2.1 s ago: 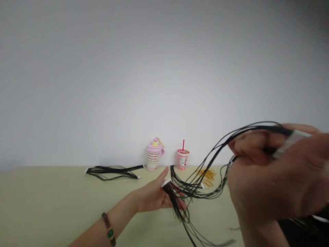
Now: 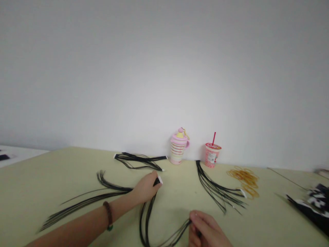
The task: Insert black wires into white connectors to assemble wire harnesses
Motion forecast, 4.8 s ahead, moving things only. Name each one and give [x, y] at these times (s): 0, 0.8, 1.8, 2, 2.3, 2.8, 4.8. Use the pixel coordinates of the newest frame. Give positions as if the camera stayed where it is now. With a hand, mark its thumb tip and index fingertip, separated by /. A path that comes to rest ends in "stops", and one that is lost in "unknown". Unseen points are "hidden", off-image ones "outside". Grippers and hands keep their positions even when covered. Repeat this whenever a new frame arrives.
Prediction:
black wire harness with white connectors: [154, 187] [188, 208] [193, 210] [195, 207] [192, 211] [189, 213] [171, 203]
left hand: [161, 183]/[159, 183] [189, 213]/[193, 209] unknown
right hand: [195, 206]/[198, 226] [191, 194]/[192, 206] [196, 193]/[198, 209] [197, 192]/[198, 208] [196, 194]/[198, 211] [194, 196]/[195, 216] [181, 196]/[179, 202]

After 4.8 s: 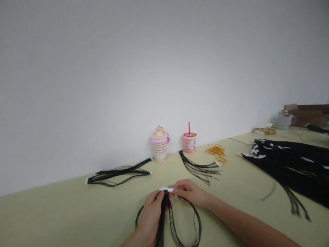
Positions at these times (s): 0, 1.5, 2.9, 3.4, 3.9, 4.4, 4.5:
black wire harness with white connectors: [165, 201] [152, 194] [161, 195] [161, 198] [159, 199] [157, 197] [156, 197]
left hand: [166, 188]/[168, 191] [154, 183]/[155, 183] [165, 187]/[167, 185] [164, 187]/[167, 187] [162, 186]/[165, 187] [160, 185]/[163, 185] [159, 184]/[161, 184]
right hand: [173, 190]/[173, 196] [173, 182]/[173, 178] [168, 178]/[166, 183] [168, 182]/[170, 188] [168, 182]/[169, 188] [168, 191]/[165, 177] [167, 195]/[164, 180]

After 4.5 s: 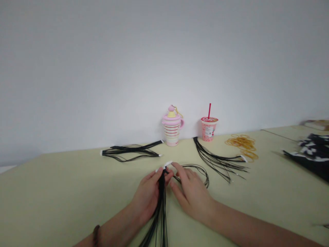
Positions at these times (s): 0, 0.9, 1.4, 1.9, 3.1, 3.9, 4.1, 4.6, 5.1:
black wire harness with white connectors: [162, 182] [166, 179] [167, 179] [167, 177] [163, 174] [163, 176] [165, 178] [168, 182] [168, 181]
left hand: [166, 169]/[169, 169] [167, 167]/[175, 165] [169, 167]/[175, 165] [169, 164]/[175, 160] [156, 164]/[161, 162] [160, 164]/[165, 164] [163, 164]/[170, 167] [168, 168]/[174, 173] [168, 168]/[173, 172]
right hand: [174, 183]/[172, 165] [169, 175]/[172, 187] [168, 178]/[171, 190] [171, 177]/[171, 182] [181, 172]/[186, 179] [231, 114]/[227, 115] [205, 135]/[203, 141] [182, 174]/[184, 184] [182, 175]/[181, 185]

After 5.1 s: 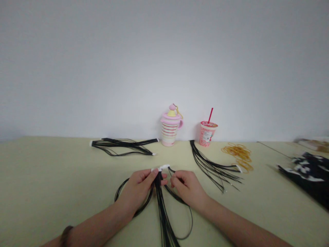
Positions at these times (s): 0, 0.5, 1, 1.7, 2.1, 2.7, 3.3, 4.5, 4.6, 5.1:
black wire harness with white connectors: [158, 183] [157, 183] [160, 185] [159, 184] [159, 185] [160, 185] [161, 187] [156, 188] [154, 188] [154, 191]
left hand: [161, 170]/[165, 174] [161, 170]/[166, 176] [164, 172]/[170, 180] [162, 170]/[169, 176] [160, 171]/[167, 176] [162, 171]/[169, 175] [162, 173]/[170, 177] [163, 172]/[169, 182] [163, 172]/[168, 184] [164, 174]/[166, 188]

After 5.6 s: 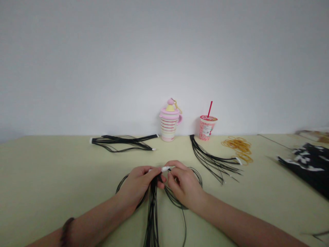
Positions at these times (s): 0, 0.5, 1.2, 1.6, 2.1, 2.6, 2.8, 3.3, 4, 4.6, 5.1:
black wire harness with white connectors: [154, 185] [155, 183] [156, 184] [156, 185] [153, 181] [152, 179] [152, 179] [152, 174] [153, 176] [154, 176] [152, 176]
left hand: [164, 168]/[166, 179] [161, 165]/[168, 172] [161, 166]/[169, 173] [164, 168]/[170, 175] [157, 164]/[164, 170] [159, 163]/[162, 168] [159, 165]/[162, 168] [156, 161]/[158, 162] stops
right hand: [169, 176]/[165, 183] [169, 174]/[165, 179] [172, 172]/[167, 178] [171, 171]/[167, 177] [175, 174]/[170, 171] [189, 159]/[186, 159] [189, 158]/[186, 161] [181, 172]/[177, 163] [159, 187]/[159, 191] [166, 190]/[163, 182] [220, 119]/[216, 118]

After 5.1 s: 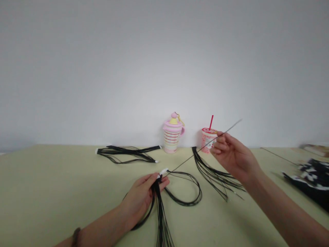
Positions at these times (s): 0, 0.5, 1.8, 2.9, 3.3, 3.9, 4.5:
black wire harness with white connectors: [157, 189] [158, 191] [157, 192] [158, 192] [158, 192] [159, 193] [160, 197]
left hand: [161, 175]/[163, 175] [162, 176]/[165, 176] [163, 176]/[166, 176] [163, 176]/[165, 177] [162, 176]/[165, 177] [165, 177]/[169, 176] [168, 181]/[174, 181]
right hand: [222, 135]/[218, 134] [183, 169]/[185, 176] [178, 189]/[180, 199] [179, 187]/[180, 199] [178, 188]/[180, 200] [177, 192]/[176, 198] [176, 191]/[177, 199]

